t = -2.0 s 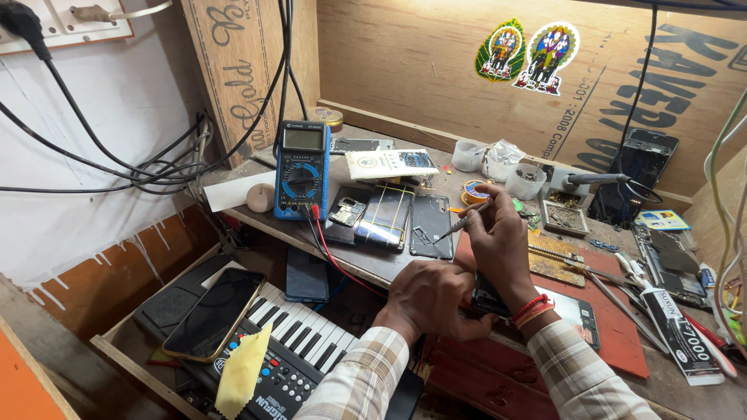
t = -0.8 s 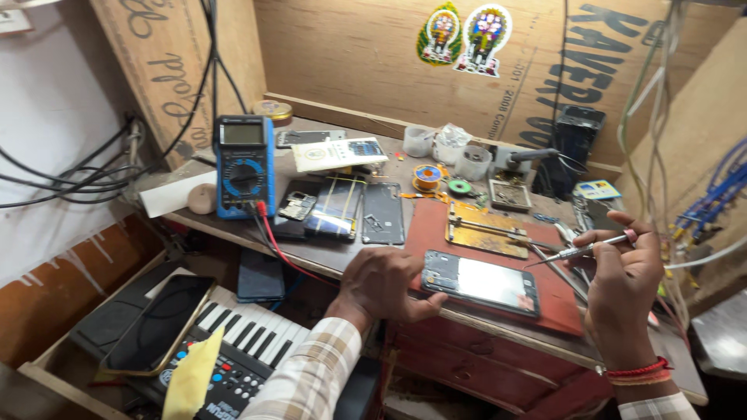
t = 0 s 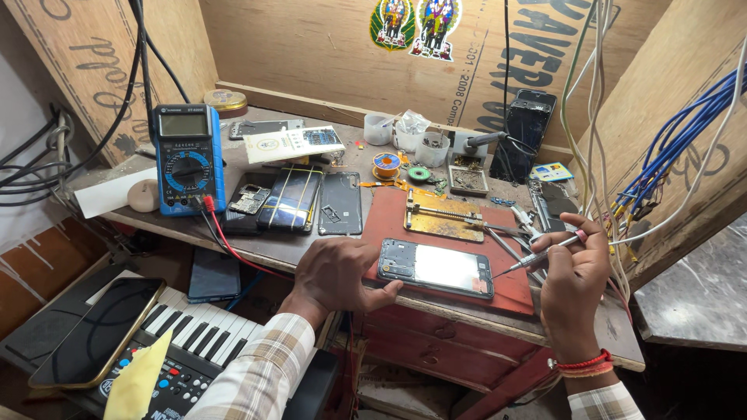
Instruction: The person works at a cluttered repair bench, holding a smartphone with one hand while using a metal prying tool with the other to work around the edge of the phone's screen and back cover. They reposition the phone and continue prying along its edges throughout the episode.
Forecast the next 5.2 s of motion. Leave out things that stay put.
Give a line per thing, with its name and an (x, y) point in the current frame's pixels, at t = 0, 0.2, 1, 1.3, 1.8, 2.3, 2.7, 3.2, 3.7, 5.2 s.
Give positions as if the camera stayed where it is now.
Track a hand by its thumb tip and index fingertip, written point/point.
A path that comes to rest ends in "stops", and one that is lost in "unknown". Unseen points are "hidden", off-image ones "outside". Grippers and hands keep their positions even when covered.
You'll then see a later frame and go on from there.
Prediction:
silver precision screwdriver: (540, 254) (540, 256) (540, 255) (538, 253) (512, 248) stops
left hand: (396, 286)/(370, 265) (397, 286)/(369, 265) (397, 286)/(370, 265) (398, 286)/(368, 267) (399, 286)/(370, 266) (399, 285)/(367, 267) (399, 286)/(367, 268) (398, 286)/(368, 269) (398, 286)/(366, 268) (399, 286)/(380, 229)
right hand: (556, 245)/(566, 217) (556, 247)/(566, 218) (554, 249)/(565, 219) (550, 247)/(568, 212) (513, 251)/(527, 204) (507, 248)/(517, 205) stops

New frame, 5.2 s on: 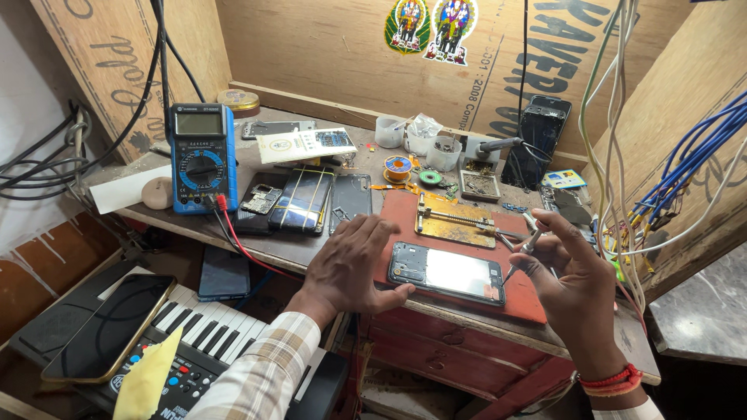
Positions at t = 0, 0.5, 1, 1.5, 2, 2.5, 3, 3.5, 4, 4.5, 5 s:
silver precision screwdriver: (523, 253) (560, 248) (566, 253) (573, 253) (574, 254) (552, 272) (539, 275) (532, 280) (531, 280) (536, 272) (531, 275)
right hand: (515, 258)/(536, 210) (552, 245)/(596, 213) (558, 248)/(611, 223) (563, 248)/(621, 225) (564, 249)/(623, 227) (538, 268)/(586, 236) (523, 273)/(565, 239) (516, 287)/(547, 253) (510, 295)/(545, 248) (516, 285)/(563, 238) (516, 290)/(555, 250)

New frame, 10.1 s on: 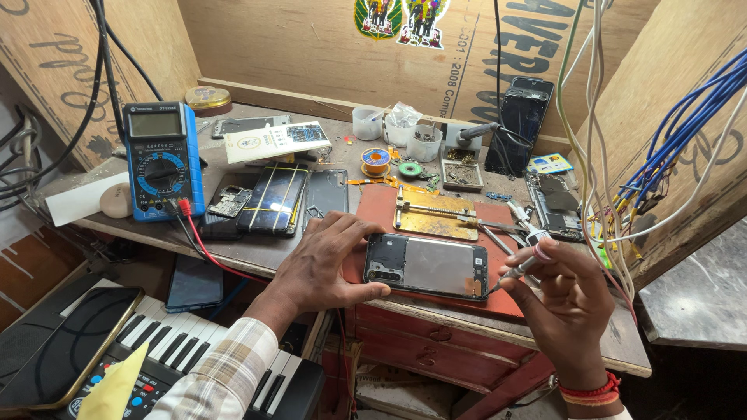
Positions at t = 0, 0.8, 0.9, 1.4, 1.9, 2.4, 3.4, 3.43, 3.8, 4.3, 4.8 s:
silver precision screwdriver: (517, 271) (519, 272) (520, 273) (519, 270) (521, 273) (519, 272) (518, 271) (518, 271) (520, 271) (521, 271) (551, 258)
right hand: (508, 281)/(540, 239) (508, 280)/(547, 242) (510, 284)/(551, 245) (513, 284)/(545, 248) (507, 284)/(555, 246) (514, 286)/(549, 250) (508, 286)/(545, 249) (507, 284)/(545, 247) (507, 282)/(545, 246) (512, 274)/(561, 239) (542, 251)/(594, 230)

